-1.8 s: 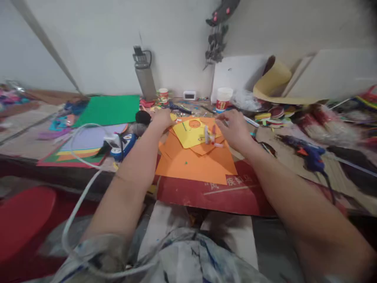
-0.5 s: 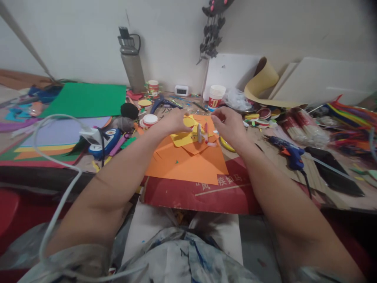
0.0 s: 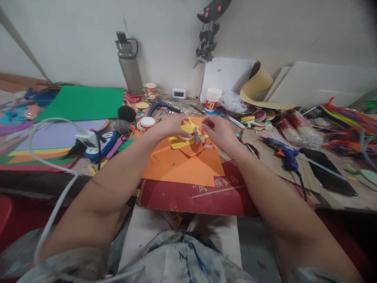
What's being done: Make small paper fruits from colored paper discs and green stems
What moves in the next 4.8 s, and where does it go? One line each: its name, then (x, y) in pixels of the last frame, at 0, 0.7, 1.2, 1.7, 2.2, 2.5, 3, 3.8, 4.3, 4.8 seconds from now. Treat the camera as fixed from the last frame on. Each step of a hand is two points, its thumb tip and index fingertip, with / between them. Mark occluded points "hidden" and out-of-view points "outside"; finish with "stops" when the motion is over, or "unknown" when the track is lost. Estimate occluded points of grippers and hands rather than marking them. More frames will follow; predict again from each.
red paper cup base with yellow lining: (187, 128) (195, 108) (181, 98) (178, 104) (185, 118) (181, 130) (187, 135) stops
white cup rim with yellow disc: (185, 136) (186, 134) (185, 133) (201, 128) (204, 109) (206, 109) (202, 113) (199, 113) (199, 112) (203, 112)
orange paper disc: hidden (186, 133) (185, 132) (193, 122) (202, 110) hidden hidden (198, 114) (199, 113) (204, 116)
left hand: (190, 137)/(190, 123) (195, 90)/(199, 106) (180, 86)/(191, 97) (173, 88)/(183, 101) (186, 106)/(191, 118) (186, 118)/(185, 129) (189, 114)/(186, 119) (194, 97)/(203, 112) (194, 96)/(201, 111) (206, 107)/(202, 116)
right hand: (203, 126)/(202, 128) (201, 123)/(202, 114) (191, 138)/(188, 138) (201, 124)/(197, 130) (207, 117)/(208, 117) (208, 112)/(213, 115) (207, 111)/(211, 116) (204, 114)/(206, 111) (203, 121)/(202, 112) (202, 120)/(209, 110)

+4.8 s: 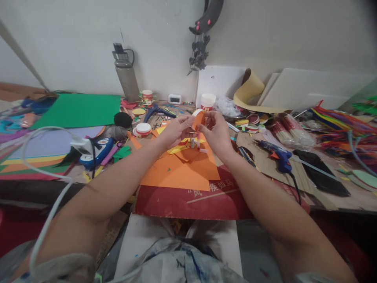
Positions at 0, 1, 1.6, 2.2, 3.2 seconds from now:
white cup rim with yellow disc: (197, 118) (183, 119) (190, 140) (190, 153) (193, 155)
orange paper disc: (198, 121) (214, 112) (205, 118) (200, 120) (180, 112)
left hand: (200, 113)/(196, 122) (185, 101)/(186, 114) (194, 129)/(192, 139) (198, 150)/(194, 150) (182, 107)/(179, 109)
right hand: (197, 125)/(203, 116) (215, 112)/(216, 113) (205, 118)/(208, 112) (201, 120)/(207, 119) (205, 112)/(205, 123)

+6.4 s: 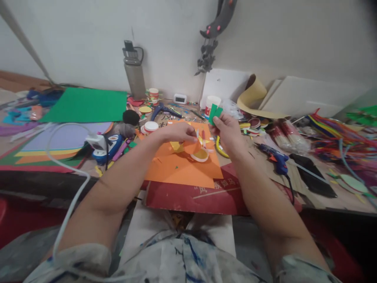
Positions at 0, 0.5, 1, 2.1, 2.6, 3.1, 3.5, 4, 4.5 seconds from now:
orange paper disc: (191, 145) (187, 146) (189, 148) (189, 134) (190, 141) (187, 144) (192, 134) (184, 144) (174, 151)
small green paper piece: (215, 114) (204, 123) (204, 125) (202, 124) (198, 128) (201, 129) (199, 129) (200, 129) (186, 138)
left hand: (196, 142)/(194, 143) (193, 141)/(188, 142) (189, 145)/(189, 142) (204, 114)/(196, 123) (204, 126)/(197, 127) (188, 142)/(180, 145) (198, 127)/(192, 130) (184, 139)/(183, 140) (183, 134)/(175, 137)
right hand: (209, 112)/(213, 121) (201, 126)/(204, 129) (201, 128)/(205, 132) (199, 127)/(200, 130) (195, 132)/(198, 135) (198, 133)/(205, 137) (195, 133)/(202, 137) (197, 133)/(204, 138) (185, 142)/(191, 147)

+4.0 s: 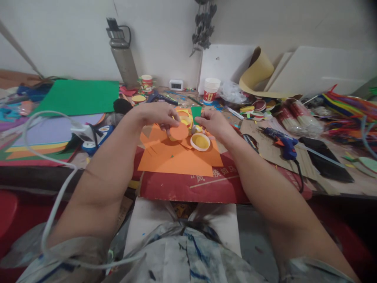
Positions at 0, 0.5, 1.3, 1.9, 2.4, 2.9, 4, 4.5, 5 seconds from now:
white cup rim with yellow disc: (200, 141) (200, 141) (200, 142) (197, 117) (185, 104) (176, 99) (166, 90) (168, 91) (171, 99)
orange paper disc: (179, 132) (169, 141) stops
small green paper piece: (196, 115) (181, 126) (174, 139) stops
yellow and red handled scissors: (219, 129) (219, 129) (219, 129) (219, 129) (219, 129) (219, 129) (216, 125) (213, 115) (208, 94)
left hand: (179, 126)/(178, 128) (177, 122)/(170, 126) (174, 125)/(172, 122) (201, 95)/(210, 113) (184, 101)/(193, 95) (176, 89)/(184, 93) (158, 78)/(178, 81) (156, 77)/(176, 85) (165, 88)/(178, 91)
right hand: (194, 120)/(201, 125) (181, 131)/(188, 135) (200, 136)/(197, 136) (206, 108)/(200, 108) (195, 102)/(196, 98) (243, 30)/(248, 72) (222, 130)/(221, 128) (216, 118)/(221, 110) (199, 106)/(200, 95)

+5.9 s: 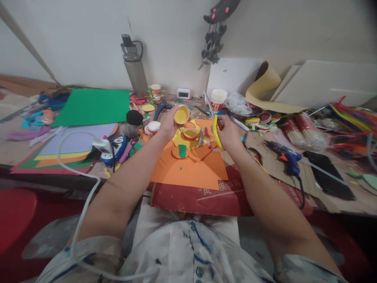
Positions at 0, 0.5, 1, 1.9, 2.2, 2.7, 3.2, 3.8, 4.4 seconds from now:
red paper cup base with yellow lining: (190, 135) (190, 135) (190, 135) (199, 129) (200, 125) (202, 121) (204, 124) (204, 125) (205, 121)
white cup rim with yellow disc: (181, 115) (174, 113) (177, 114) (194, 124) (197, 123) (197, 122) (199, 122) (199, 123) (202, 118)
yellow and red handled scissors: (215, 123) (210, 125) (213, 135) (234, 140) stops
left hand: (176, 102)/(184, 105) (166, 98)/(175, 105) (171, 101)/(179, 106) (198, 109)/(205, 118) (196, 108)/(206, 114) (193, 105)/(208, 111) (198, 108)/(211, 113) (199, 114)/(209, 114) (205, 121)/(207, 109)
right hand: (213, 128)/(212, 120) (209, 128)/(210, 120) (217, 134)/(221, 128) (204, 119)/(200, 122) (200, 123)/(200, 114) (194, 130)/(201, 110) (198, 133)/(199, 111) (200, 132)/(200, 111) (203, 130)/(204, 110)

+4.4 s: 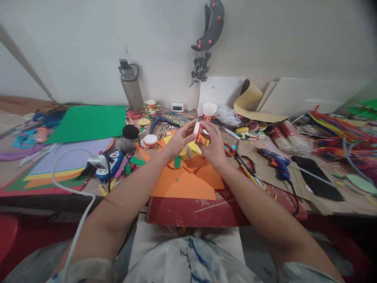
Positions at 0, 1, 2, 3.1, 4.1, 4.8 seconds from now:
red paper cup base with yellow lining: (199, 133) (200, 134) (196, 137) (194, 146) stops
white cup rim with yellow disc: (196, 130) (194, 133) (190, 137) (178, 126) (177, 125) (174, 120)
yellow and red handled scissors: (228, 149) (228, 149) (228, 149) (209, 144) (211, 136) (203, 143)
left hand: (199, 133)/(200, 122) (191, 125)/(198, 123) (187, 122)/(200, 133) (171, 113)/(182, 120) (172, 122)/(179, 117) (169, 118)/(174, 113)
right hand: (197, 141)/(197, 123) (191, 140)/(197, 123) (191, 140)/(193, 131) (215, 145)/(216, 143) (205, 139)/(204, 124) (197, 148)/(194, 142)

